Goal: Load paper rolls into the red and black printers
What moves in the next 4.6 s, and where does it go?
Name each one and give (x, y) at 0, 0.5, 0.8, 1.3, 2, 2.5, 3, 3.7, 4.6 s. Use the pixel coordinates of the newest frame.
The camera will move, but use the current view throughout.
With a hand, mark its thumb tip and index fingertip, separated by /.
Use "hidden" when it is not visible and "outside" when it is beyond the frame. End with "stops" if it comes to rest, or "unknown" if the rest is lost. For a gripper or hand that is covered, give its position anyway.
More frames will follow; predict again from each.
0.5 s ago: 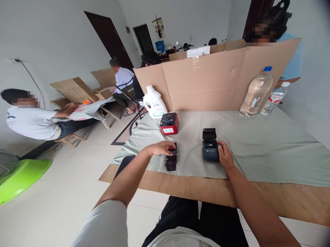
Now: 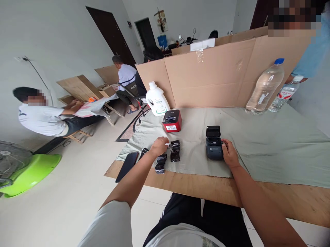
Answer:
black paper roll: (175, 150) (194, 151) (218, 145) (218, 142) (218, 139) (218, 137) (218, 141) stops
left hand: (166, 146)/(169, 144) (194, 149)/(197, 145) (217, 142)/(218, 138) (216, 143)/(216, 139) (216, 140)/(218, 136) (219, 138)/(216, 135) (215, 144)/(215, 139) (215, 143)/(216, 141) (209, 131)/(211, 128)
right hand: (223, 144)/(222, 139) (220, 145)/(221, 139) (218, 149)/(222, 137) (221, 148)/(218, 144) (223, 149)/(220, 144) (222, 148)/(220, 145) (222, 148)/(219, 145) (221, 150)/(215, 146) (214, 152)/(216, 150)

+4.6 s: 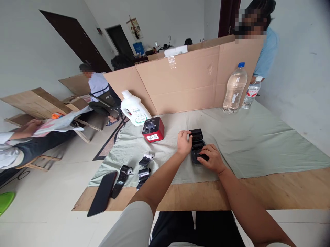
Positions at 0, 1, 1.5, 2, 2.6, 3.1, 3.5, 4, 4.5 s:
small black printer: (199, 147) (199, 151) (196, 149) (231, 122) (233, 124) stops
red printer with black lid: (153, 129) (153, 129) (153, 129) (153, 129) (153, 129) (153, 130) (160, 131) (194, 152) (192, 153)
left hand: (191, 136)/(192, 132) (197, 154)/(200, 147) (187, 153)/(188, 146) (204, 165)/(204, 155) (178, 149)/(176, 144) (139, 130)/(143, 129) (149, 131)/(151, 128) (180, 160)/(180, 152) (181, 158)/(183, 143)
right hand: (198, 158)/(199, 155) (199, 151)/(200, 147) (192, 157)/(201, 142) (225, 126)/(238, 118) (198, 149)/(202, 141) (162, 136)/(167, 130) (161, 137)/(161, 132) (198, 167)/(199, 155) (197, 156)/(194, 158)

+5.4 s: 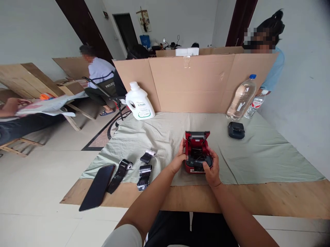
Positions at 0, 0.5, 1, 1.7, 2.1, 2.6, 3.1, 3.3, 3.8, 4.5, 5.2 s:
black paper roll with long tail: (120, 174) (120, 174) (120, 174) (120, 175) (120, 175) (151, 171) (199, 158) stops
black paper roll: (196, 156) (199, 157) (199, 151) (140, 157) (141, 153) stops
left hand: (187, 158)/(184, 138) (198, 150)/(200, 149) (202, 151)/(201, 146) (144, 152)/(149, 145) (122, 168)/(131, 163) (148, 175)/(154, 166) (198, 153)/(199, 148) (197, 153)/(199, 147) (197, 154)/(199, 150) (197, 153)/(202, 148) (200, 147)/(200, 148)
right hand: (205, 161)/(209, 149) (212, 161)/(206, 153) (212, 162)/(206, 154) (211, 162)/(205, 154) (211, 161)/(205, 154) (207, 161)/(206, 153) (202, 168)/(202, 159) (202, 168)/(200, 159) (202, 167)/(201, 159) (203, 166)/(203, 157) (205, 164)/(202, 161)

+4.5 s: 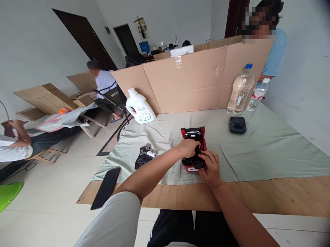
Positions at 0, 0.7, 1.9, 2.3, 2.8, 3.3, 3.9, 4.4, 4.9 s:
small black printer: (237, 125) (237, 125) (237, 125) (237, 125) (237, 125) (237, 125) (236, 124) (198, 151) (193, 157)
red printer with black lid: (193, 150) (194, 151) (195, 152) (195, 152) (172, 131) (158, 129) stops
left hand: (194, 152)/(200, 146) (197, 145)/(197, 147) (185, 161)/(187, 152) (184, 158)/(181, 149) (161, 133)/(161, 128) unknown
right hand: (199, 164)/(198, 156) (201, 162)/(198, 159) (191, 166)/(198, 156) (196, 167)/(204, 152) (168, 144)/(173, 131) (166, 136)/(170, 127) (228, 129)/(239, 120) (194, 158)/(200, 145) (189, 169)/(192, 155)

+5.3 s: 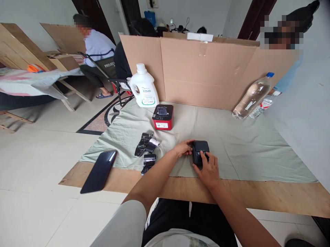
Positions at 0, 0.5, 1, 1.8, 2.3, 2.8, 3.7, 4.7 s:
black paper roll: hidden hidden (200, 149) (203, 147) (203, 146) (201, 148) (200, 150) (126, 174)
left hand: (192, 151)/(196, 140) (191, 151)/(195, 141) (192, 150)/(193, 141) (200, 147)/(200, 143) (200, 151)/(199, 144) (200, 150)/(198, 145) (200, 150)/(198, 144) (143, 159)/(145, 154)
right hand: (195, 163)/(200, 151) (193, 163)/(201, 153) (205, 152)/(205, 143) (212, 150)/(208, 146) (212, 150)/(208, 146) (210, 150)/(207, 147) (209, 153)/(206, 145) (209, 152)/(205, 145)

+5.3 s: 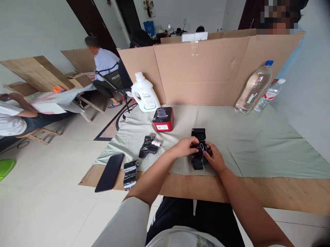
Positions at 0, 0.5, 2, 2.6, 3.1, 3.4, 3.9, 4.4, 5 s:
small black printer: (199, 147) (200, 145) (198, 148) (201, 149) (196, 148) (214, 131) (239, 121) stops
red printer with black lid: (163, 119) (163, 119) (163, 119) (163, 119) (163, 119) (163, 119) (163, 119) (163, 119) (193, 118)
left hand: (197, 152)/(198, 147) (199, 147)/(201, 143) (190, 133)/(196, 135) (196, 147)/(200, 139) (183, 141)/(185, 139) (192, 148)/(192, 142) (198, 153)/(196, 145) (152, 117)/(153, 116) (187, 118)/(185, 115)
right hand: (204, 151)/(204, 143) (204, 152)/(204, 145) (204, 157)/(205, 151) (196, 161)/(201, 148) (191, 159)/(199, 144) (212, 138)/(218, 127) (234, 126)/(245, 120) (168, 125)/(172, 116) (197, 129)/(203, 116)

